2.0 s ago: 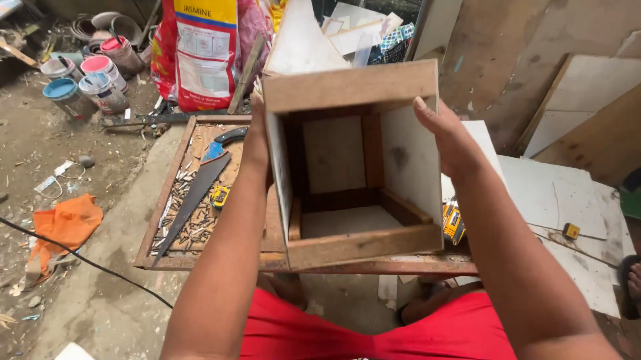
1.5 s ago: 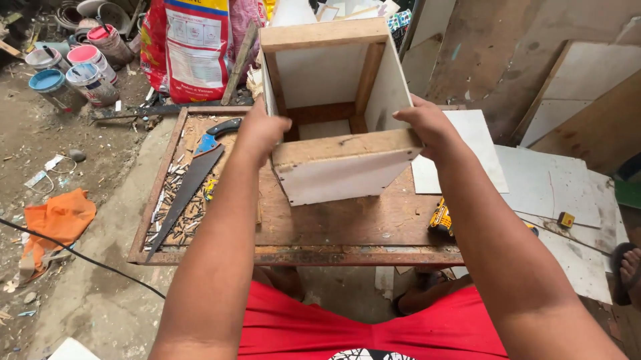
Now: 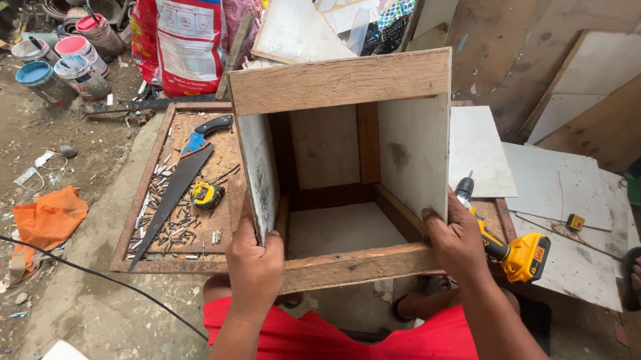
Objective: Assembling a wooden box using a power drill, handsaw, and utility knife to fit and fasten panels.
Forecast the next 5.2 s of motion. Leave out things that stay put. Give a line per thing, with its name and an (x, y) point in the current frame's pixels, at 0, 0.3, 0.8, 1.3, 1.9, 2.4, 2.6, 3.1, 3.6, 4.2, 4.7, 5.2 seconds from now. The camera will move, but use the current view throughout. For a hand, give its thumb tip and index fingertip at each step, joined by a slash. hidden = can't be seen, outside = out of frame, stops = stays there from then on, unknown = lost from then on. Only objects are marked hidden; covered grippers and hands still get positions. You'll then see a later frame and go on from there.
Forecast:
wooden box with white panels: (346, 168) (350, 168) (345, 168) (337, 120) (336, 116) (336, 113) (336, 115) (338, 117) (325, 112) (325, 114) (331, 109) (342, 156)
left hand: (269, 235)/(270, 242) (251, 235)/(248, 196) (252, 225)/(246, 194) (322, 214)/(325, 205) (319, 194)/(323, 195) (314, 194)/(321, 190) (314, 206)/(321, 167) (331, 222)/(333, 192) (358, 327)/(353, 304) (323, 291)/(306, 253) (321, 291)/(306, 252) (267, 219)/(243, 185)
right hand: (429, 212)/(422, 183) (450, 211)/(431, 184) (339, 280)/(341, 224) (353, 234)/(353, 196) (350, 225)/(351, 192) (350, 220)/(348, 188) (351, 222)/(349, 188) (353, 219)/(351, 184) (336, 168)/(350, 142) (330, 159)/(355, 132) (340, 187)/(350, 173) (335, 276)/(369, 243)

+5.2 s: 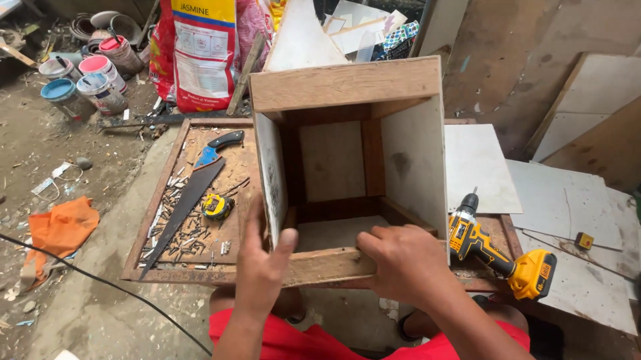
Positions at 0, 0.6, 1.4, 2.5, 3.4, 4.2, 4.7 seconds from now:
wooden box with white panels: (351, 170) (354, 185) (356, 192) (359, 189) (360, 201) (361, 191) (364, 192)
left hand: (279, 228)/(256, 196) (287, 256)/(272, 208) (291, 265)/(277, 219) (285, 267)/(269, 218) (284, 274)/(282, 236) (244, 265)/(267, 224) (259, 259)/(267, 225)
right hand: (343, 287)/(376, 254) (361, 301)/(370, 272) (362, 292)/(346, 272) (363, 298)/(345, 272) stops

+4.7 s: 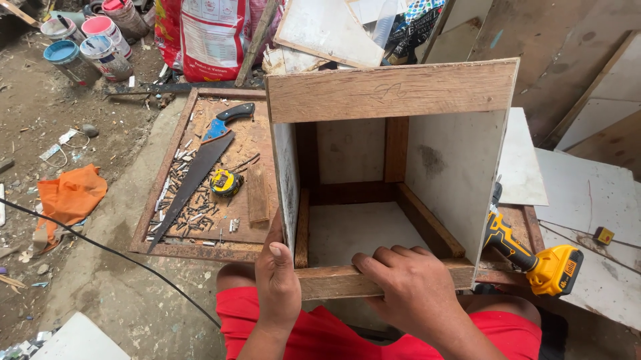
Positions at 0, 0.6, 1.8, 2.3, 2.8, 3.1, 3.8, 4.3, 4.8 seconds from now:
wooden box with white panels: (389, 178) (386, 180) (379, 171) (379, 171) (379, 170) (378, 172) (376, 175) (378, 179) (376, 184)
left hand: (274, 245)/(281, 208) (274, 245)/(283, 210) (306, 238)/(286, 205) (305, 237)/(287, 203) (305, 237)/(287, 202) (305, 237)/(287, 203) (303, 240)/(288, 205) (304, 243)/(287, 210) (304, 248)/(285, 211)
right hand: (379, 291)/(363, 265) (378, 291)/(361, 265) (377, 286)/(362, 258) (376, 285)/(362, 258) (377, 284)/(361, 257) (378, 284)/(362, 259) (363, 309)/(359, 248) (483, 98)/(503, 84) (530, 74)/(518, 90)

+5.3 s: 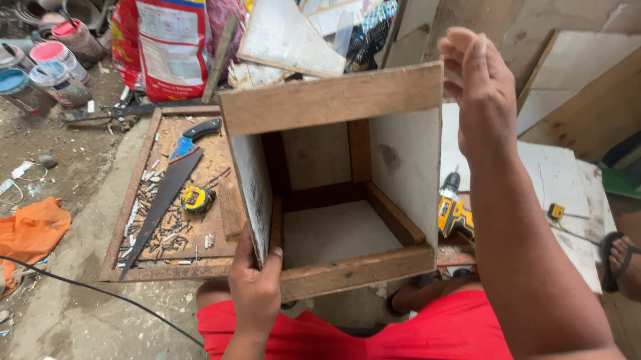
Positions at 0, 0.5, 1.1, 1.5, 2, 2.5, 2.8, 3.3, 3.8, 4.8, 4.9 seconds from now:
wooden box with white panels: (339, 182) (331, 158) (335, 163) (335, 164) (336, 163) (341, 164) stops
left hand: (275, 249)/(259, 218) (272, 229)/(260, 203) (273, 233)/(258, 205) (274, 234)/(257, 205) (274, 234)/(255, 205) (274, 235)/(255, 206) stops
right hand: (478, 43)/(452, 39) (432, 37)/(402, 46) (444, 44)/(432, 24) (444, 47)/(435, 16) (443, 45)/(432, 18) (444, 44)/(431, 23) (437, 40)/(415, 41) (451, 41)/(412, 48) (478, 49)/(434, 28) (443, 45)/(414, 49) (443, 46)/(414, 49)

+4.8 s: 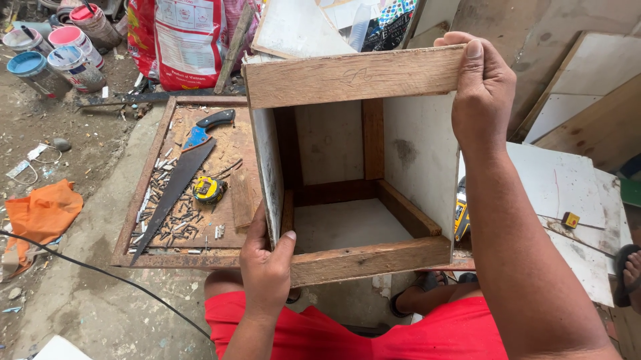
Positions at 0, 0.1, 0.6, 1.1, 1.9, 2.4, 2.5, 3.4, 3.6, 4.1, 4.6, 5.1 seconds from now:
wooden box with white panels: (359, 165) (359, 165) (359, 166) (358, 166) (391, 177) (407, 183) (410, 186) (426, 195) (421, 190) (436, 170) (454, 173) (429, 162)
left hand: (288, 233)/(270, 199) (288, 234)/(270, 200) (288, 234)/(270, 201) (288, 235)/(271, 200) (352, 153)/(315, 79) (417, 158)/(408, 86) (422, 157)/(413, 80) (524, 151)/(500, 47) (525, 152)/(504, 52) (525, 90)/(540, 38) (544, 89)/(550, 51) (508, 60)/(512, 30)
right hand: (475, 42)/(442, 45) (475, 43)/(443, 45) (476, 43)/(444, 46) (476, 45)/(443, 47) (534, 51)/(497, 60) (568, 59)/(536, 61) (570, 61)/(537, 62) (559, 33)/(521, 36) (551, 25)/(489, 53) (579, 3)/(508, 32) outside outside

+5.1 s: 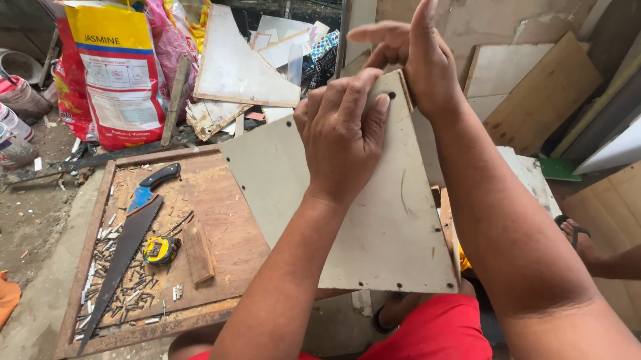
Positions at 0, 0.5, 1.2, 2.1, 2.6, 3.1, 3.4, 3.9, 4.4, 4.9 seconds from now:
wooden box with white panels: (346, 190) (359, 194) (363, 185) (366, 182) (370, 183) (368, 187) (369, 189) stops
left hand: (383, 98)/(380, 75) (403, 134)/(388, 102) (372, 97)/(373, 32) (393, 151)/(409, 115) (409, 154)/(432, 106) (396, 167)/(410, 136) (393, 180)/(404, 153) (386, 191)/(396, 160) (392, 191)/(415, 134) (396, 197)/(428, 129)
right hand: (433, 4)/(352, 31) (446, 7)/(354, 45) (478, 202)/(423, 173) (437, 204)/(429, 185) (439, 207)/(433, 186) (430, 228)/(425, 196) (424, 238)/(421, 211) (421, 243)/(415, 215) (424, 246)/(420, 219) (427, 250)/(423, 223)

